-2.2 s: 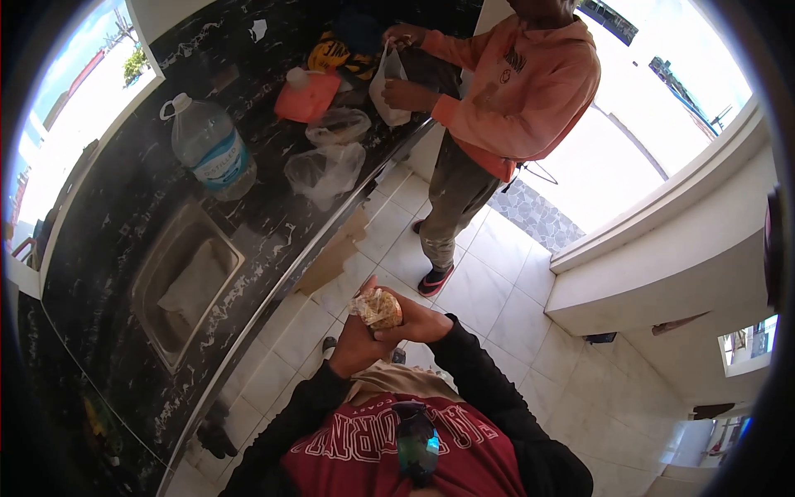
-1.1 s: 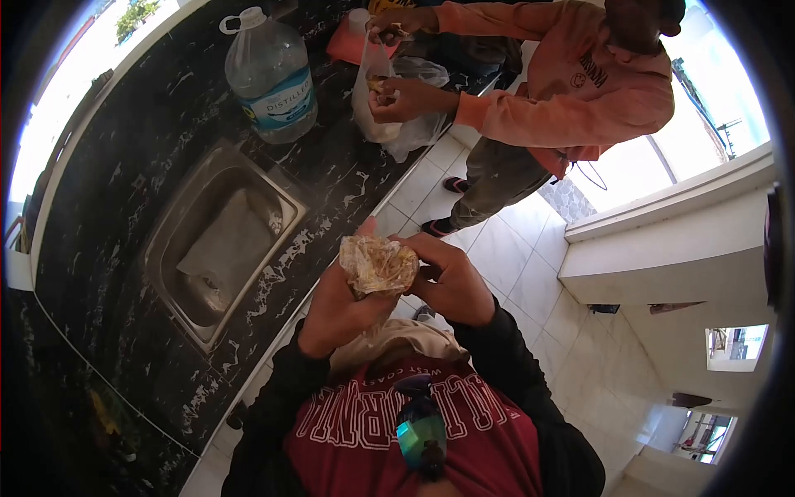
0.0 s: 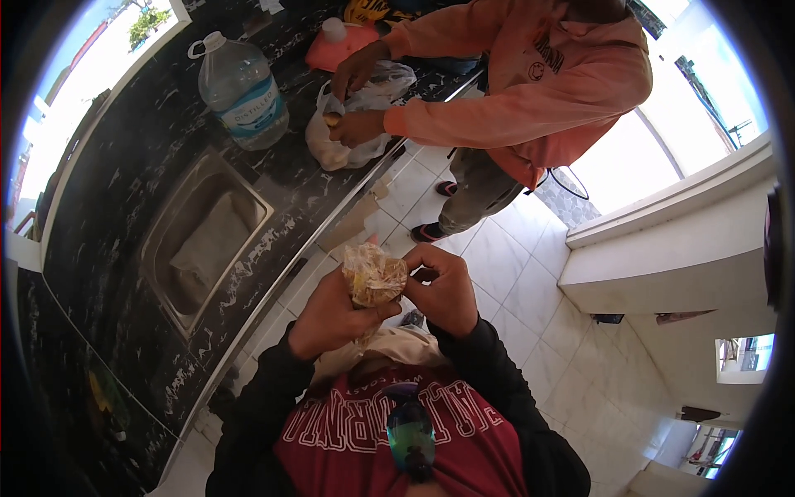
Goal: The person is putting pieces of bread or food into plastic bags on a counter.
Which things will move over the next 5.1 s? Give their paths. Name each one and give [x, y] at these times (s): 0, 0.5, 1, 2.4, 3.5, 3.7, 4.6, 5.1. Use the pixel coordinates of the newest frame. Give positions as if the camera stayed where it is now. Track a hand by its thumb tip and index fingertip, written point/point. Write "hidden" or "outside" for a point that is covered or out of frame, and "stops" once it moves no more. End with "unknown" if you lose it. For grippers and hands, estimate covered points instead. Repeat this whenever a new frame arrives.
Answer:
small clear bag of noodles: [374, 276] [401, 293] [377, 346] [344, 386] outside outside [489, 394] [278, 287]
left hand: [396, 303]/[394, 267] [425, 321]/[425, 297] [399, 386]/[393, 354] [332, 423]/[353, 406] unknown
right hand: [400, 274]/[397, 265] [432, 296]/[427, 279] [407, 359]/[400, 332] [366, 394]/[364, 366] outside outside [563, 449]/[563, 434] [290, 308]/[298, 295]

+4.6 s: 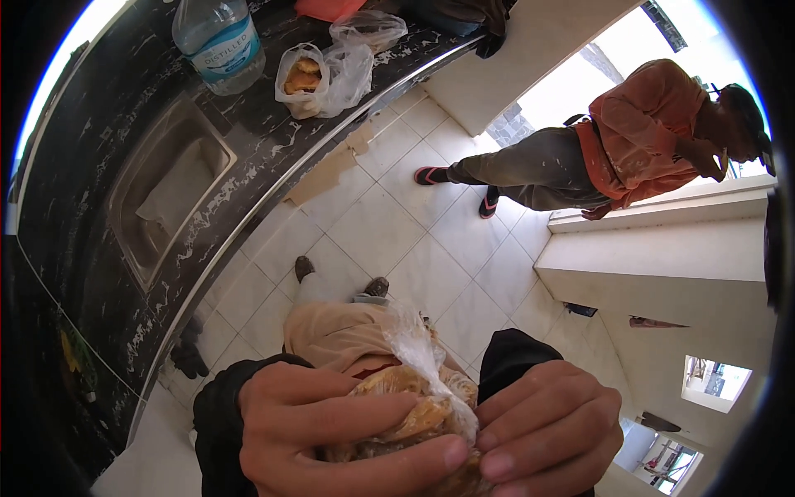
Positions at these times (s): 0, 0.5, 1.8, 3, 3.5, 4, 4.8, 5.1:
small clear bag of noodles: [410, 416] [177, 241] [240, 148] [240, 148] [240, 148] [240, 148] hidden hidden
small white plastic bag of bread: [303, 81] [303, 81] [303, 81] [284, 71] [286, 94] [316, 99] [317, 84] [314, 85]
left hand: [450, 479]/outside [170, 288]/[132, 255] [255, 92]/[261, 87] [251, 78]/[258, 76] [244, 97]/[278, 84] [288, 71]/[308, 79] [310, 64]/[310, 70] [309, 68]/[310, 73]
right hand: outside/[499, 495] [163, 268]/[175, 252] [304, 122]/[315, 125] [287, 48]/[282, 45] [311, 32]/[304, 38] [335, 76]/[335, 82] [358, 71]/[359, 67] [366, 87]/[367, 84]

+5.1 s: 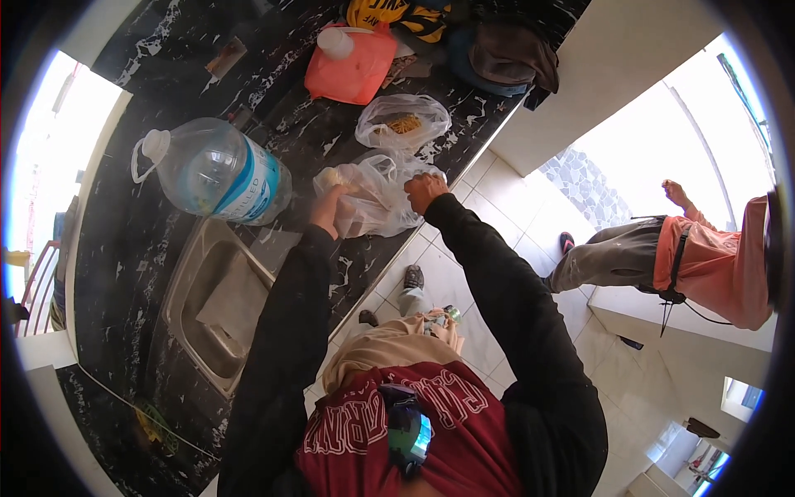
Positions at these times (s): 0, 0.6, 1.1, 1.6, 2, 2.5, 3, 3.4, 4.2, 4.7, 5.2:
small white plastic bag of bread: [354, 201] [351, 193] [351, 198] [361, 196] [370, 196] [353, 200] [363, 202] [365, 208] [368, 203] stops
large translucent plastic bag: [397, 186] [405, 201] [393, 208] [394, 202] [397, 222] [393, 199] [401, 196] [420, 191] stops
left hand: [344, 188]/[346, 188] [333, 183]/[338, 186] [346, 203]/[327, 189] [364, 202]/[342, 162] [372, 203]/[350, 166] [347, 202]/[328, 187] [346, 194]/[352, 190] [340, 189]/[350, 191] [362, 194]/[366, 193] [368, 190]/[371, 190] [378, 192]/[376, 182]
right hand: [413, 197]/[413, 192] [398, 233]/[401, 228] [406, 178]/[411, 177] [393, 131]/[390, 136] [416, 160]/[417, 150] [386, 204]/[386, 207] [377, 210]/[396, 208] [386, 234]/[387, 214] [385, 207]/[383, 208] [388, 207]/[388, 209] [386, 215]/[384, 215]

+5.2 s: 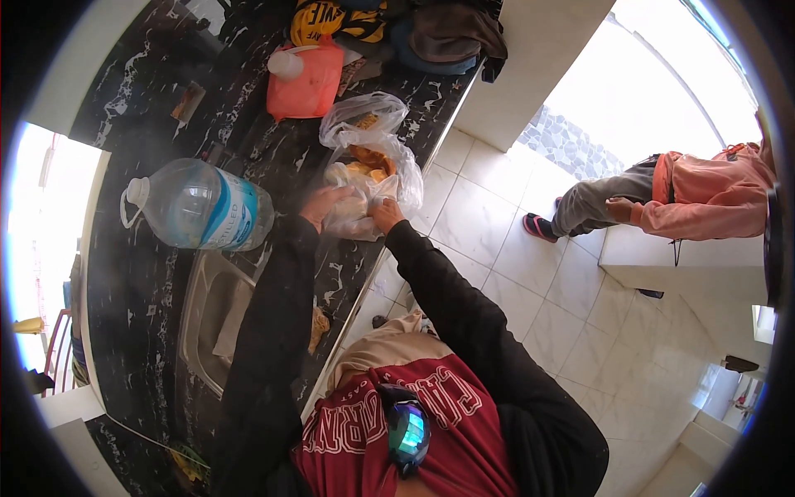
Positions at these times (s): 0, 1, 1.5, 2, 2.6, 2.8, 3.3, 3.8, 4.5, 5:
small white plastic bag of bread: [349, 203] [348, 211] [349, 195] [351, 174] [306, 194] [302, 215] [298, 230] [312, 222] [329, 216] [312, 214]
large translucent plastic bag: [391, 174] [391, 174] [368, 191] [379, 188] [369, 178] [364, 192] [355, 176] [363, 181] [361, 173] [354, 164]
pile of golden bread pieces: [369, 165] [317, 160] stops
left hand: [351, 193]/[349, 184] [357, 213]/[342, 198] [344, 194]/[337, 182] [337, 173]/[332, 168] [286, 197]/[293, 187] [280, 220]/[290, 210] [288, 241]/[283, 230] [301, 222]/[288, 213] [330, 198]/[314, 200] [318, 181]/[300, 193]
right hand: [369, 216]/[367, 216] [369, 222]/[366, 224] [332, 130]/[328, 126] [356, 128]/[353, 125] [354, 108]/[352, 107] [354, 192]/[343, 180] [351, 154]/[352, 151] [355, 159]/[356, 157] [346, 115]/[336, 114] [345, 96]/[333, 96]

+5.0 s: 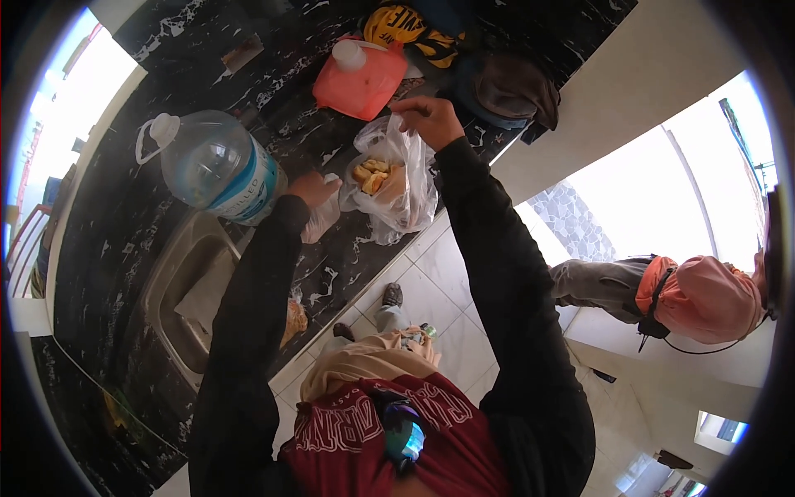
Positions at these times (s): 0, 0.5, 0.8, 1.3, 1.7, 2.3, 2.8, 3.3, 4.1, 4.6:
small white plastic bag of bread: [322, 211] [332, 216] [308, 206] [291, 254] [302, 259] [320, 259] stops
large translucent plastic bag: [393, 186] [397, 180] [385, 176] [384, 178] [384, 178] [395, 173] [411, 182] [400, 181] stops
left hand: [342, 183]/[319, 188] [344, 189]/[329, 181] [324, 178]/[309, 179] [287, 227]/[284, 227] [298, 236]/[295, 235] [346, 145]/[342, 147] [356, 172]/[360, 164] [264, 240]/[265, 229] [259, 338]/[260, 333] [279, 308]/[282, 304]
right hand: [408, 117]/[395, 111] [446, 123]/[435, 115] [451, 119]/[442, 113] [417, 342]/[358, 427] [366, 360]/[361, 447] [447, 284]/[443, 299] [435, 264]/[433, 277] [582, 197]/[576, 183] [247, 238]/[252, 226] [324, 322]/[326, 300]

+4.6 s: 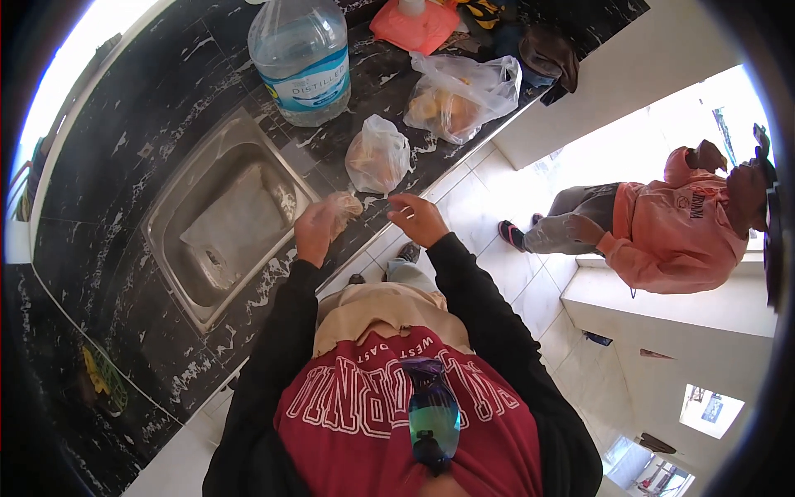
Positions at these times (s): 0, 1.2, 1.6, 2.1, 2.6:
small clear bag of noodles: [339, 211] [690, 348] [622, 377] [631, 333] [656, 260]
small white plastic bag of bread: [378, 157] [366, 161] [376, 148] [565, 267] [648, 249]
left hand: [332, 207]/[334, 206] [361, 143]/[359, 134] [365, 130]/[362, 126] [585, 252]/[580, 247] [659, 250]/[657, 241]
right hand: [389, 217]/[391, 197] [707, 358]/[699, 344] [644, 385]/[635, 378] [649, 326]/[636, 327] [661, 254]/[654, 253]

